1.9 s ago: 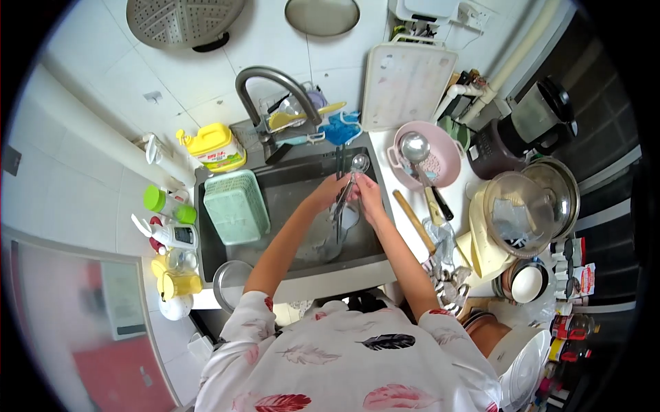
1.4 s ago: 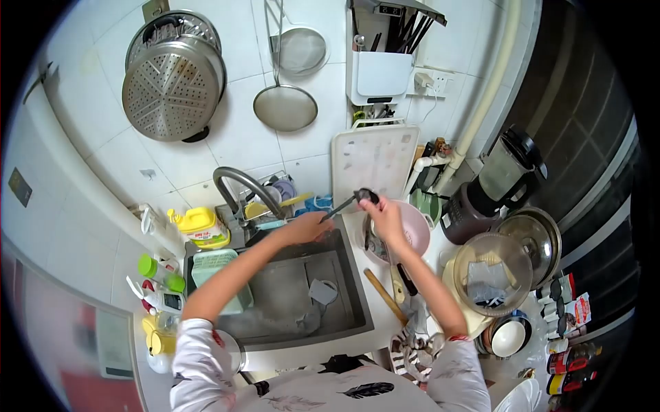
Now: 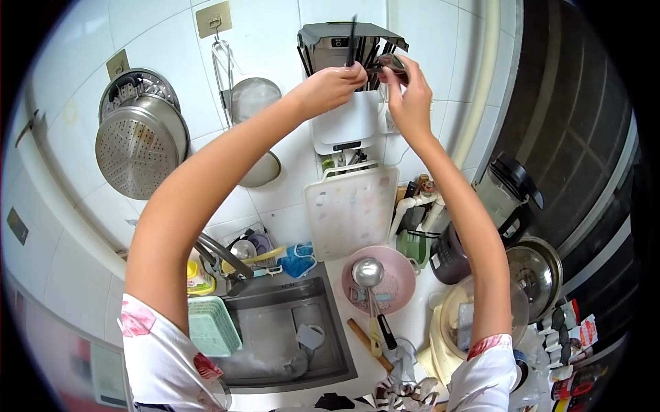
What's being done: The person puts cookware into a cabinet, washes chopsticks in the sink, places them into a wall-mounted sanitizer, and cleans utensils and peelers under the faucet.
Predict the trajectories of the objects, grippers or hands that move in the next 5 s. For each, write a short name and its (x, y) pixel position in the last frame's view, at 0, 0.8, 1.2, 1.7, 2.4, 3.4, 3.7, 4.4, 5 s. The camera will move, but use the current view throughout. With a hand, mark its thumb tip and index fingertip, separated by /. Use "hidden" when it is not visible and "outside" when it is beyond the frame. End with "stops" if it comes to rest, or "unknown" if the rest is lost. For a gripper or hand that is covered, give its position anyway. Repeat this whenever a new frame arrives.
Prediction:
small steel spoons: (389, 65) (372, 59) (351, 75) (351, 75) (351, 75) hidden hidden hidden hidden
black sanitizer lid: (351, 34) (351, 34) (347, 44) (351, 35) (351, 37) (345, 56) stops
left hand: (335, 84)/(337, 74) (334, 95)/(351, 88) (317, 98)/(339, 85) (341, 68)/(296, 79) (326, 66)/(318, 70) (298, 71)/(301, 70) (329, 81)/(294, 66) (322, 85)/(298, 52) (321, 79)/(336, 46)
right hand: (388, 71)/(393, 61) (357, 67)/(375, 60) (359, 74)/(385, 72) (343, 66)/(376, 50) (367, 56)/(378, 67) (370, 80)/(373, 76) (393, 87)/(389, 75) (360, 77)/(356, 51) (357, 67)/(351, 45)

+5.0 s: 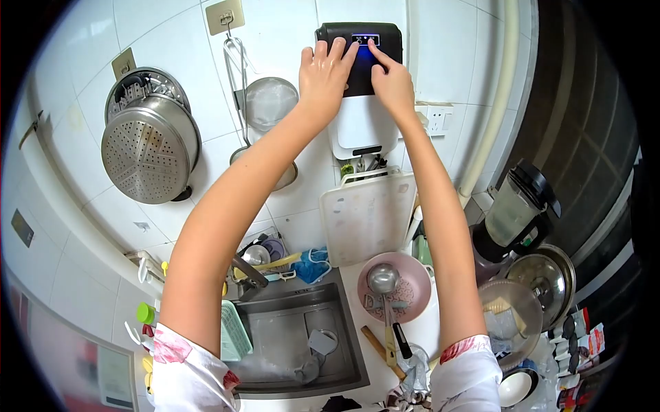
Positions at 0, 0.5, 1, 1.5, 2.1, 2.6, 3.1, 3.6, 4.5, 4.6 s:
left hand: (341, 80)/(359, 45) (342, 75)/(360, 42) (349, 97)/(364, 72) (350, 67)/(358, 41) (347, 60)/(360, 43) (340, 59)/(360, 40) (338, 64)/(361, 40) (344, 69)/(368, 43) (358, 66)/(373, 43) (359, 68)/(374, 44)
right hand: (379, 68)/(373, 45) (402, 119)/(394, 97) (401, 243)/(390, 237) (387, 270)/(378, 265) (391, 286)/(382, 282) (378, 287)/(371, 288) (383, 275)/(375, 272) outside unknown

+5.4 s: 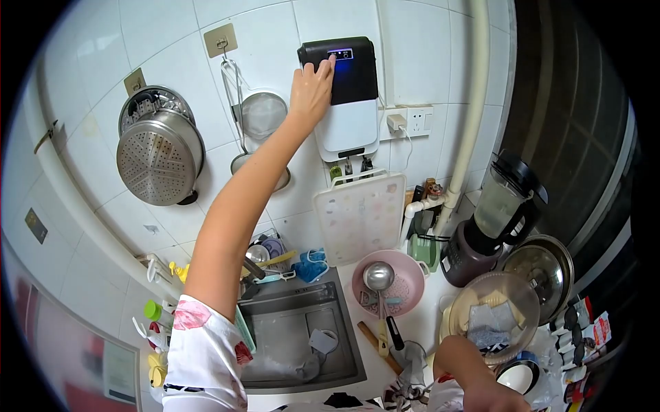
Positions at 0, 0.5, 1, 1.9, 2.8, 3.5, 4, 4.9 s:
left hand: (326, 87)/(330, 58) (323, 83)/(329, 62) (344, 138)/(355, 111) (322, 84)/(334, 59) (333, 74)/(345, 53) (330, 94)/(334, 67) (354, 298)/(357, 294) (353, 354)/(364, 357)

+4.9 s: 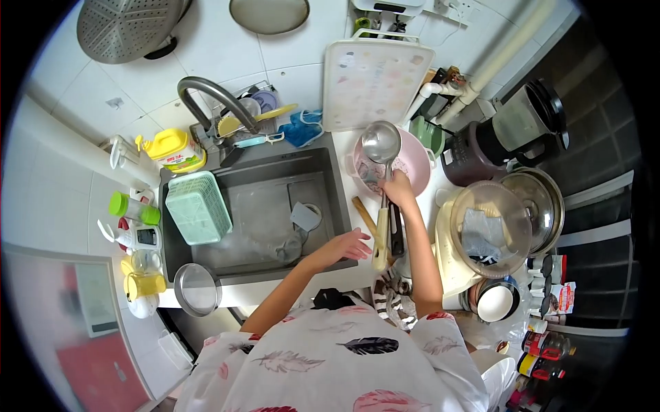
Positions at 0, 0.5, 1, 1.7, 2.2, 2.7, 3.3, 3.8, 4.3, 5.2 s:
steel ladle with black handle: (392, 194) (311, 215) (245, 235) (277, 189) (291, 163) (271, 201) (248, 250) (237, 300) outside (336, 306)
steel ladle with cream handle: (384, 204) (304, 226) (238, 239) (263, 196) (283, 165) (261, 205) (237, 254) (228, 293) (260, 379) (295, 345)
left hand: (359, 236)/(369, 241) (309, 233)/(322, 242) (260, 259)/(260, 256) (280, 172)/(283, 179) (287, 144)/(294, 151) (276, 183)/(280, 187) (248, 258)/(255, 261) (244, 306)/(252, 296) (248, 378)/(266, 368) (289, 356)/(290, 354)
right hand: (380, 184)/(385, 182) (311, 194)/(320, 188) (237, 164)/(236, 146) (313, 198)/(308, 192) (320, 197)/(317, 196) (232, 179)/(234, 176) (241, 176)/(232, 169) (266, 300)/(253, 280) (324, 374)/(330, 372) (327, 302)/(335, 304)

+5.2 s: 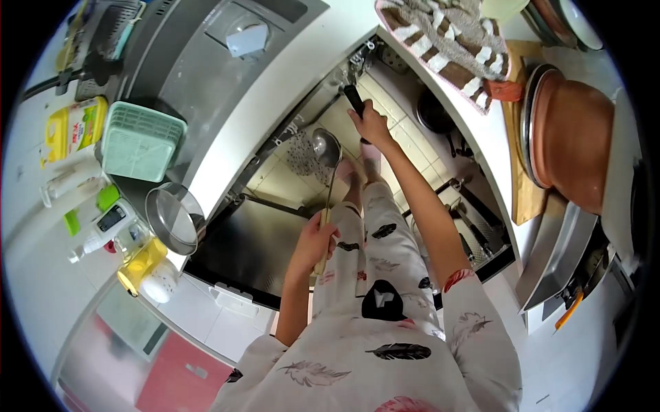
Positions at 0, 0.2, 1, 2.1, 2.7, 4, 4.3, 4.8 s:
steel ladle with black handle: (356, 101) (350, 96) (343, 89) (344, 81) stops
steel ladle with cream handle: (327, 201) (339, 194) (347, 190) (339, 157) (344, 115) (350, 114) (355, 122) (353, 126)
left hand: (334, 225)/(336, 221) (344, 218)/(345, 218) (353, 209)/(350, 200) (336, 152)/(343, 160) (342, 105)/(340, 101) (325, 95)/(328, 90) (327, 100)/(327, 101) (330, 102)/(324, 96)
right hand: (349, 111)/(363, 109) (343, 105)/(357, 103) (337, 101)/(347, 93) (348, 161)/(338, 147) (343, 123)/(351, 123) (347, 117)/(355, 116) (352, 125)/(356, 127) (349, 124)/(354, 130)

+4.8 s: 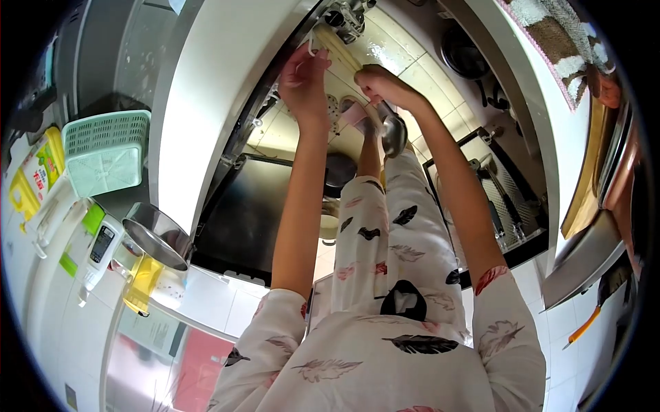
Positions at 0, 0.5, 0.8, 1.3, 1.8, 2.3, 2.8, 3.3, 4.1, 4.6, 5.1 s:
steel ladle with cream handle: (364, 80) (375, 85) (367, 78) (342, 50) (328, 47) (323, 44) stops
right hand: (357, 78)/(366, 86) (371, 81)/(384, 87) (358, 80)/(363, 80) (337, 59)/(345, 47) (329, 57)/(335, 48) (327, 55)/(333, 45) (330, 57)/(339, 48) (337, 64)/(337, 38) (336, 57)/(341, 48) (340, 51)/(344, 42) (334, 57)/(341, 44)

